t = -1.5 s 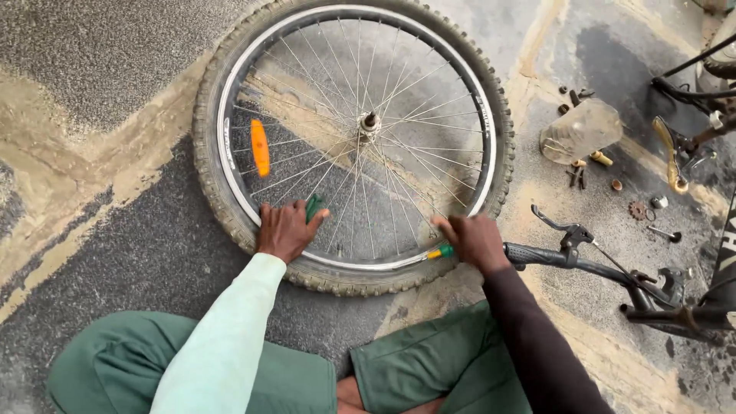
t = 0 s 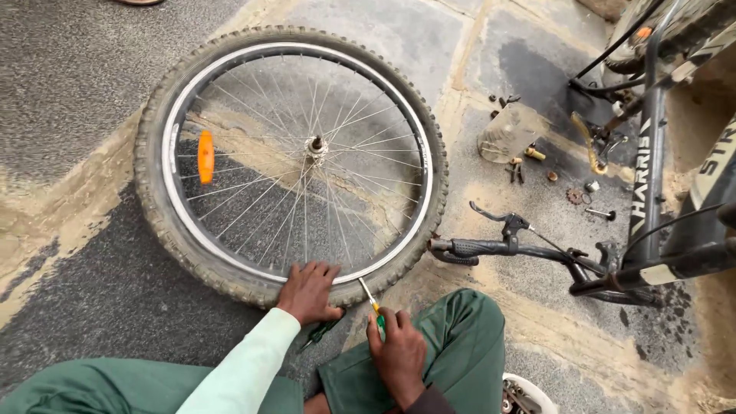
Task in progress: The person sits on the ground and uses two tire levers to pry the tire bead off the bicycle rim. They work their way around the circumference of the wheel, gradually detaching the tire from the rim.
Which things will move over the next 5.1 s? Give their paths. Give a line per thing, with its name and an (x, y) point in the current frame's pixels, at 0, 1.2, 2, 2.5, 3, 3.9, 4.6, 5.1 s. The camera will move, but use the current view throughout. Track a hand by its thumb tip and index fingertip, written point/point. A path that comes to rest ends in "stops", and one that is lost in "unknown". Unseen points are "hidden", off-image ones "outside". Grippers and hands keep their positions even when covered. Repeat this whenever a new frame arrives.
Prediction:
bicycle wheel with knobby tire and orange reflector: (297, 163) (296, 162) (299, 160) (292, 160) (420, 328) (299, 167) stops
green screwdriver with yellow collar: (377, 312) hidden (358, 236) (353, 218) (362, 249) (381, 321) (355, 325) (350, 272)
left hand: (338, 315)/(336, 264) (338, 309)/(333, 268) (338, 311)/(334, 269) (337, 310)/(328, 273) outside/(375, 390) (341, 324)/(325, 276) stops
right hand: (371, 319)/(380, 312) (336, 252)/(347, 241) (325, 188)/(335, 186) (344, 205)/(348, 192) (427, 364)/(430, 345) (386, 325)/(390, 319) (350, 344)/(361, 324) (322, 225)/(342, 218)

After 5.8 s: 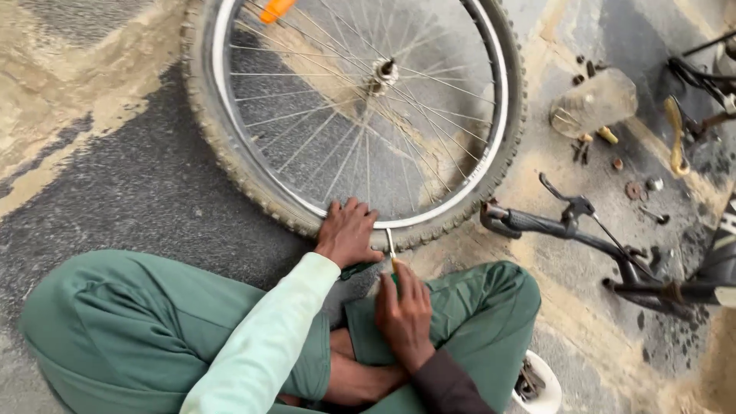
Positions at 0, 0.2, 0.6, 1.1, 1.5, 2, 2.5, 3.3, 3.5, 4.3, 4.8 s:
green screwdriver with yellow collar: (394, 266) (394, 258) (403, 227) (413, 189) (425, 221) (395, 245) (395, 247) (408, 261) (397, 262) (406, 190) (418, 234)
left hand: (378, 261)/(370, 221) (379, 257)/(373, 213) (378, 257)/(371, 217) (380, 258)/(373, 212) (379, 260)/(371, 214) (380, 257)/(371, 213) (376, 257)/(369, 215) (377, 257)/(369, 213) (377, 257)/(371, 210) (378, 256)/(368, 214) (353, 253)/(351, 223)
right hand: (384, 292)/(385, 274) (379, 283)/(375, 259) (392, 203)/(390, 181) (397, 119)/(404, 141) (422, 206)/(439, 197) (395, 275)/(390, 246) (397, 274)/(396, 246) (411, 274)/(408, 252) (394, 289)/(395, 268) (369, 132)/(405, 153) (428, 223)/(441, 239)

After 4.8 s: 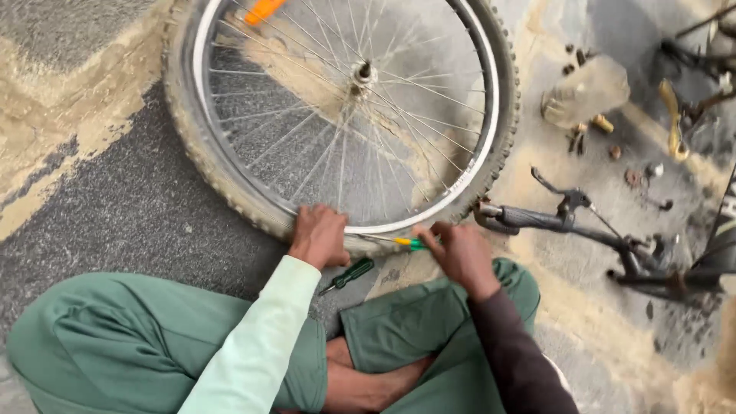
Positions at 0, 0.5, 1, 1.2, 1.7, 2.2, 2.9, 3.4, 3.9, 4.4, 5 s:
green screwdriver with yellow collar: (409, 243) (415, 279) (399, 278) (394, 279) (383, 275) (399, 202) (415, 263) (401, 278) (382, 276) (395, 252) (410, 223)
left hand: (346, 266)/(342, 236) (323, 248)/(319, 221) (372, 271)/(364, 225) (372, 270)/(366, 226) (369, 271)/(365, 228) (366, 265)/(362, 224) (351, 257)/(353, 223) (344, 270)/(328, 216) (358, 269)/(358, 224) (355, 263)/(359, 228) (345, 254)/(344, 236)
right hand: (418, 232)/(433, 246) (421, 292)/(422, 282) (399, 293)/(407, 277) (397, 295)/(404, 277) (377, 297)/(389, 274) (385, 134)/(404, 152) (425, 255)/(425, 279) (402, 290)/(413, 276) (381, 290)/(394, 272) (355, 203)/(382, 221) (416, 183)/(430, 206)

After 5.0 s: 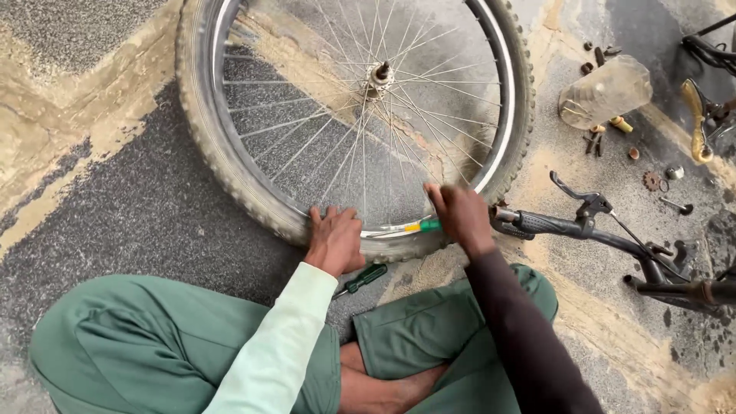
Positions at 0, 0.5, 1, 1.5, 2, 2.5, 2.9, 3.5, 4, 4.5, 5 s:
green screwdriver with yellow collar: (420, 227) (418, 278) (420, 283) (398, 272) (404, 201) (392, 269) (425, 275) (412, 279) (415, 256) (421, 198) (425, 275)
left hand: (354, 257)/(353, 239) (326, 269)/(324, 215) (385, 271)/(376, 227) (377, 268)/(378, 225) (365, 270)/(370, 231) (347, 252)/(348, 216) (361, 276)/(361, 217) (381, 273)/(375, 223) (378, 273)/(377, 225) (385, 274)/(375, 227) (368, 273)/(372, 224)
right hand: (426, 186)/(440, 208) (417, 288)/(428, 280) (418, 294)/(429, 283) (390, 291)/(403, 280) (383, 139)/(408, 163) (405, 257)/(412, 276) (425, 286)/(436, 281) (408, 293)/(417, 275) (391, 238)/(411, 227) (422, 132)/(430, 147) (434, 285)/(442, 279)

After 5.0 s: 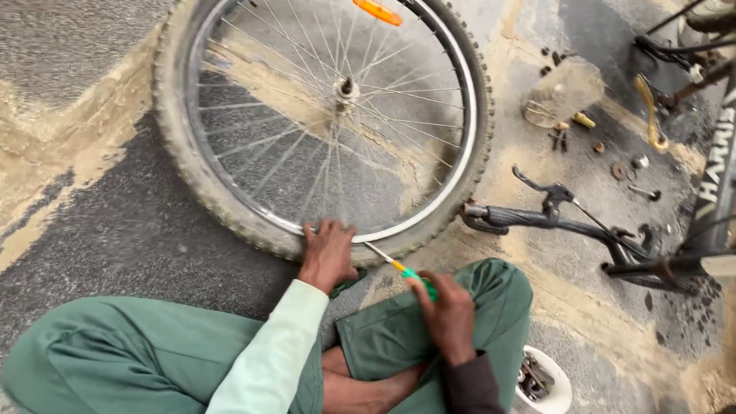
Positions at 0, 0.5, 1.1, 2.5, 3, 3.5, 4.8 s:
green screwdriver with yellow collar: (406, 271) (422, 283) (399, 288) (406, 216) (399, 246) (407, 267) (379, 268)
left hand: (353, 275)/(354, 228) (320, 260)/(335, 223) (359, 278)/(356, 228) (354, 269)/(355, 232) (329, 245)/(332, 229) (324, 277)/(332, 212) (339, 277)/(339, 231)
right hand: (415, 280)/(422, 274) (438, 290)/(438, 292) (412, 299)/(421, 289) (438, 154)/(438, 171) (422, 227)/(438, 243) (423, 266)/(437, 269) (385, 287)/(391, 267)

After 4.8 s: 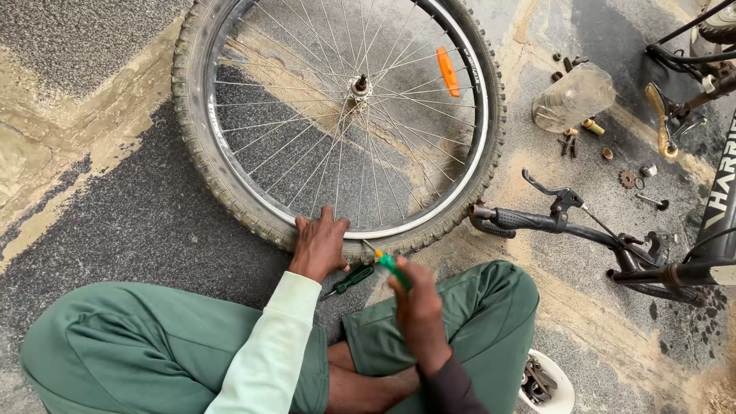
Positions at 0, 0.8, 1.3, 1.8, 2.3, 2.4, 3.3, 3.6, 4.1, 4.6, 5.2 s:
green screwdriver with yellow collar: (386, 262) (413, 229) (407, 241) (411, 266) (401, 280) (396, 281) (425, 223) (424, 237) (425, 254) (387, 279) (370, 270)
left hand: (345, 270)/(346, 226) (345, 271)/(344, 228) (337, 261)/(344, 231) (328, 266)/(341, 213) (362, 276)/(362, 226) (363, 275)/(366, 221) (355, 267)/(361, 229) (348, 261)/(359, 233) (312, 254)/(331, 229) (356, 271)/(353, 228) (353, 266)/(354, 232)
right hand: (391, 281)/(398, 262) (441, 213)/(441, 211) (436, 232)/(431, 241) (435, 282)/(441, 276) (410, 314)/(415, 300) (401, 318)/(407, 300) (452, 203)/(454, 201) (454, 225)/(450, 229) (458, 257)/(460, 252) (395, 309)/(415, 307) (361, 297)/(375, 296)

